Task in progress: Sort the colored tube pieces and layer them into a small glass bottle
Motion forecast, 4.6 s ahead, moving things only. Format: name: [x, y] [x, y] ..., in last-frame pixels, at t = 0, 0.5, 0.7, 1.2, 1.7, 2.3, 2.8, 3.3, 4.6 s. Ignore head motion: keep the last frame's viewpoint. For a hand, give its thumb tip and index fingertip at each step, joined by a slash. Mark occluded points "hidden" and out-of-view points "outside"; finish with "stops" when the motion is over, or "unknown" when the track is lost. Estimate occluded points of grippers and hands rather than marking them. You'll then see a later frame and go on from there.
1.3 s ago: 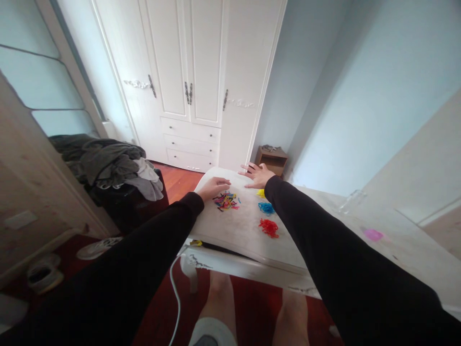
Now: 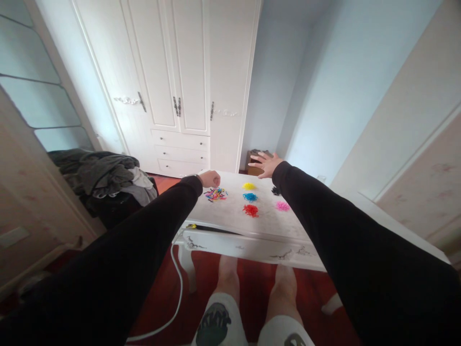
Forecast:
small yellow tube piece: hidden hidden hidden hidden hidden hidden hidden [231, 190] [247, 187]
left hand: [216, 188]/[217, 187] [219, 183]/[221, 182] [228, 184]/[228, 183] [252, 194]/[251, 192] [224, 190]/[224, 189] [233, 185]/[234, 186] [248, 190]/[248, 190] [228, 190]/[232, 190] [248, 190]/[246, 188]
right hand: [258, 178]/[249, 166] [282, 180]/[270, 166] [297, 183]/[287, 168] [301, 193]/[288, 179] [274, 179]/[269, 168] [263, 175]/[260, 166] [258, 183]/[255, 176] [260, 183]/[257, 178] [250, 196]/[245, 194]

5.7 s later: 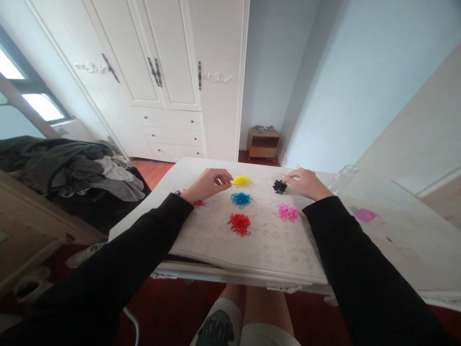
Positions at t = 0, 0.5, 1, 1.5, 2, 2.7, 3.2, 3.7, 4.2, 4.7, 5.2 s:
small red tube piece: hidden hidden hidden hidden hidden hidden hidden [213, 185] [213, 185] [213, 185] [222, 182]
left hand: [231, 185]/[231, 183] [231, 183]/[230, 180] [226, 181]/[231, 176] [205, 186]/[209, 184] [202, 186]/[210, 183] [203, 183]/[211, 180] [206, 187]/[212, 184] [208, 184]/[213, 182] [213, 183]/[214, 181] [212, 182]/[213, 181] [223, 181]/[220, 177]

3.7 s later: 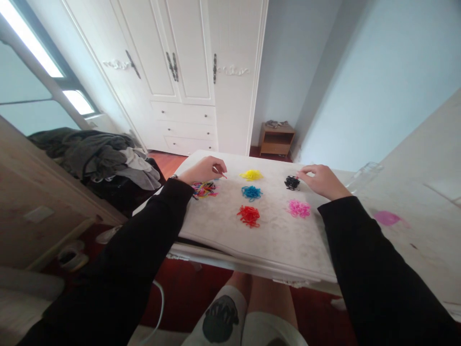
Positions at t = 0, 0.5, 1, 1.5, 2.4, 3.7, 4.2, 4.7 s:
small red tube piece: [225, 177] [225, 177] [224, 177] [233, 174] [258, 167] [273, 180] [259, 206] [254, 213]
left hand: [220, 176]/[225, 174] [224, 175]/[226, 173] [223, 174]/[225, 174] [235, 173]/[232, 170] [259, 168]/[258, 162] [261, 189]/[270, 184] [257, 186]/[266, 188] [257, 187]/[265, 189]
right hand: [297, 173]/[296, 179] [297, 174]/[295, 180] [295, 175]/[295, 181] [293, 176]/[293, 183] [289, 178]/[291, 185] [276, 179]/[275, 185] [263, 205]/[261, 208] [257, 214]/[256, 216]

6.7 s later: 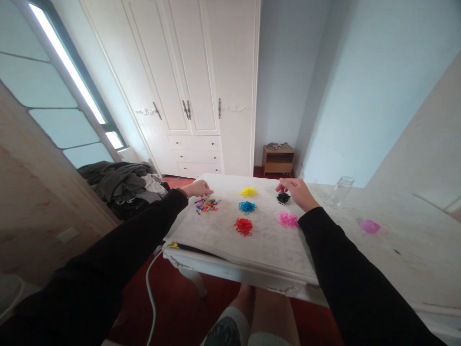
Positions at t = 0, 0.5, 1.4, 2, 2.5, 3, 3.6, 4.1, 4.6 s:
small red tube piece: hidden hidden [259, 193] [247, 216] hidden hidden hidden hidden hidden
left hand: [211, 196]/[207, 196] [212, 192]/[208, 193] [261, 196]/[257, 190] [253, 190]/[249, 190] [251, 193]/[251, 193] [251, 201]/[252, 203] [252, 210]/[255, 206] [250, 213]/[256, 205] [247, 185]/[247, 188]
right hand: [278, 179]/[277, 192] [278, 179]/[277, 191] [260, 196]/[261, 197] [248, 217]/[250, 219] [251, 209]/[251, 208] [258, 201]/[258, 204] [258, 204]/[258, 207] stops

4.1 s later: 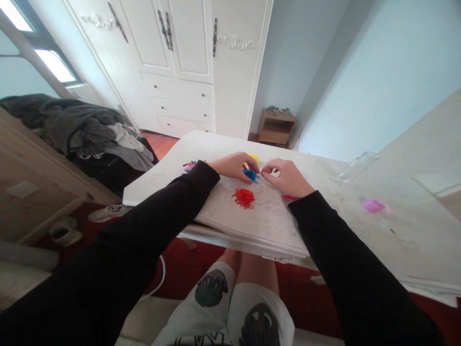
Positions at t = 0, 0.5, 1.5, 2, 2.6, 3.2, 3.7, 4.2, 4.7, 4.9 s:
left hand: [251, 183]/[258, 176] [253, 150]/[251, 154] [202, 170]/[201, 169] [204, 161]/[200, 159] [234, 166]/[227, 161] [273, 171]/[271, 158] [271, 167]/[264, 160] [271, 162]/[266, 159] [271, 159]/[266, 158] [271, 156]/[265, 156]
right hand: [263, 175]/[263, 178] [262, 177]/[259, 178] [264, 178]/[261, 179] [264, 177]/[261, 179] [264, 177]/[262, 178] [268, 165]/[264, 167] [272, 160]/[268, 163] stops

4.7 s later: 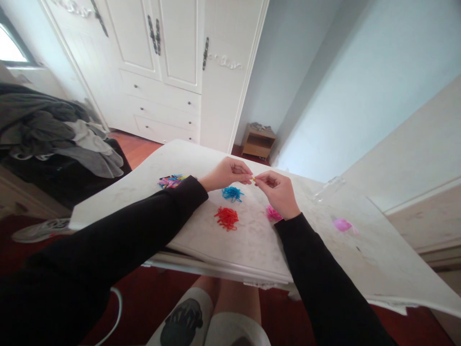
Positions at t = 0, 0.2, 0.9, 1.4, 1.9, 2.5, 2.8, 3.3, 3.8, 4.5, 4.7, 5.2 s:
small yellow tube piece: [253, 182] [253, 177] [255, 179] [254, 181] [250, 176] [250, 177] [249, 176] [233, 167] [233, 170] hidden hidden hidden
left hand: [256, 180]/[251, 177] [256, 177]/[251, 175] [256, 181]/[251, 176] [256, 185]/[251, 181] [251, 177]/[247, 175] [251, 178]/[246, 175] [251, 178]/[246, 175] [235, 166]/[233, 164] [233, 168]/[232, 168] [228, 170]/[231, 169] stops
right hand: [255, 180]/[254, 181] [257, 180]/[256, 181] [255, 180]/[257, 181] [255, 183]/[251, 177] [246, 204]/[246, 206] [278, 199]/[279, 201] [282, 207]/[281, 207] [280, 190]/[280, 192] [280, 191]/[279, 193] [285, 186]/[284, 189] [284, 185]/[284, 182] [275, 193]/[277, 182]

